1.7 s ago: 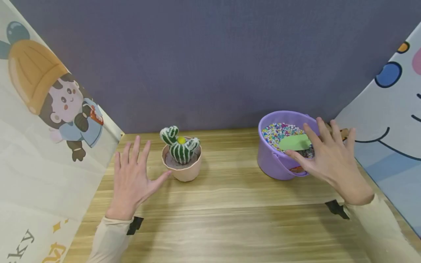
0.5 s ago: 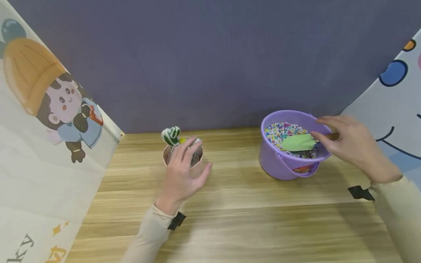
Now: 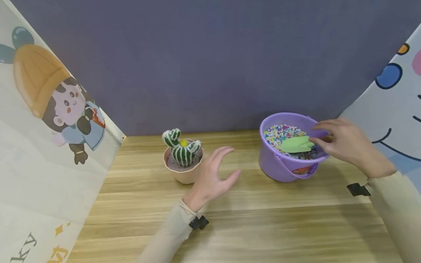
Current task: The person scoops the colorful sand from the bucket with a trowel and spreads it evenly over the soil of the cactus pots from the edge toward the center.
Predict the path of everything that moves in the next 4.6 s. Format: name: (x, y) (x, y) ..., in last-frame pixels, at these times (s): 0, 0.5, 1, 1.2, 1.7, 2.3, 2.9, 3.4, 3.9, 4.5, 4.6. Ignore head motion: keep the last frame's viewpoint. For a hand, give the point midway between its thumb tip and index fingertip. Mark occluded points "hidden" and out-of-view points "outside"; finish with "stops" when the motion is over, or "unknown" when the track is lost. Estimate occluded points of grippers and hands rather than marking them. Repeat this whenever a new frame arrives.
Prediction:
green trowel with wooden handle: (306, 144) (306, 143) (308, 143) (308, 143) (307, 143) (307, 142) (311, 139) (317, 139) (292, 141) (295, 138) (296, 137)
left hand: (239, 161) (255, 155) (268, 150) (271, 147) (276, 145) stops
right hand: (316, 137) (316, 140) (320, 143) (320, 143) (320, 144) (319, 144) (328, 141) (332, 139) (305, 142) (311, 141) (313, 141)

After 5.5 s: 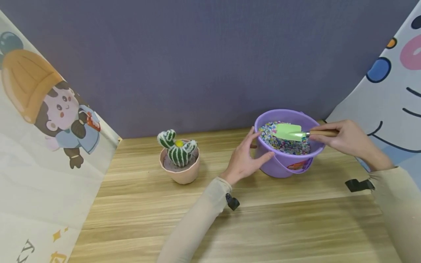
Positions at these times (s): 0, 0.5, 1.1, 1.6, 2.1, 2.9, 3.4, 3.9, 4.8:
green trowel with wooden handle: (298, 133) (298, 133) (295, 132) (290, 133) (280, 134) (268, 139) (261, 143) (254, 144) (241, 149)
left hand: (270, 142) (267, 142) (257, 142) (250, 144) (243, 146) (230, 153) (219, 158) (202, 164) (160, 158)
right hand: (315, 136) (315, 135) (311, 134) (306, 135) (297, 135) (283, 141) (276, 144) (268, 147) (253, 151)

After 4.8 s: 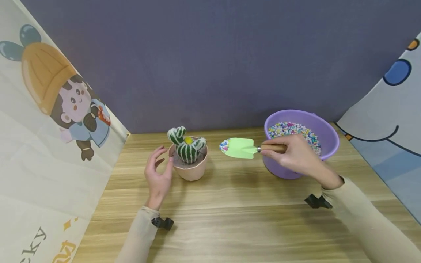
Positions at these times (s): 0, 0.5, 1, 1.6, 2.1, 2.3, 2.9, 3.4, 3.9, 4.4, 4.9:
green trowel with wooden handle: (251, 149) (243, 151) (235, 153) (230, 151) (226, 149) stops
left hand: (170, 154) (167, 153) (169, 154) (170, 154) (170, 154) (170, 154) (175, 156) (176, 159) (177, 161) (179, 163) (180, 165)
right hand: (263, 151) (255, 152) (247, 154) (239, 151) (235, 148) stops

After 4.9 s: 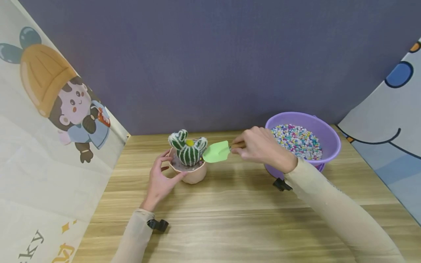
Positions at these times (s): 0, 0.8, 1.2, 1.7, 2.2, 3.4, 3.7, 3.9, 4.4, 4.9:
green trowel with wooden handle: (225, 150) (226, 151) (228, 150) (234, 146) (241, 143) (268, 137) (277, 135) (281, 134) (293, 133) (306, 131)
left hand: (180, 167) (183, 166) (183, 166) (182, 162) (188, 161) (220, 158) (232, 154) (242, 153) (260, 154) (277, 149)
right hand: (233, 150) (235, 151) (237, 149) (245, 145) (253, 143) (282, 139) (290, 137) (296, 136) (309, 136) (322, 134)

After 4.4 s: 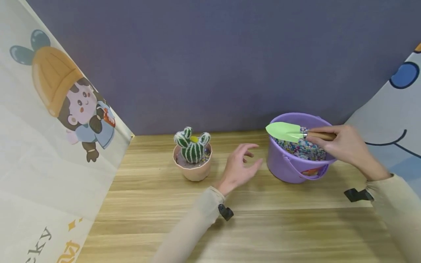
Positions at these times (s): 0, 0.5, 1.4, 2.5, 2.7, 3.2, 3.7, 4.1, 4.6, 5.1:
green trowel with wooden handle: (297, 133) (310, 131) (325, 135) (305, 140) (307, 138) (315, 138) stops
left hand: (263, 154) (280, 149) (284, 148) (285, 148) (285, 148) (285, 148) (285, 148) (285, 148) (282, 149) (269, 151)
right hand: (312, 137) (326, 134) (345, 136) (319, 142) (321, 140) (331, 140) (333, 141) (334, 140) stops

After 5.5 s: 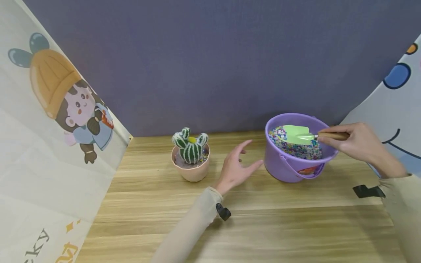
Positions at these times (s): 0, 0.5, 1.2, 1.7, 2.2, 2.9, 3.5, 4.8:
green trowel with wooden handle: (307, 136) (300, 137) (287, 142) (279, 144) (273, 145) (268, 148) (265, 148) (241, 150)
left hand: (260, 151) (255, 152) (244, 155) (235, 158) (228, 160) (199, 162) (178, 160) (182, 159)
right hand: (323, 137) (316, 138) (304, 143) (294, 145) (288, 147) (282, 150) (279, 149) (254, 149)

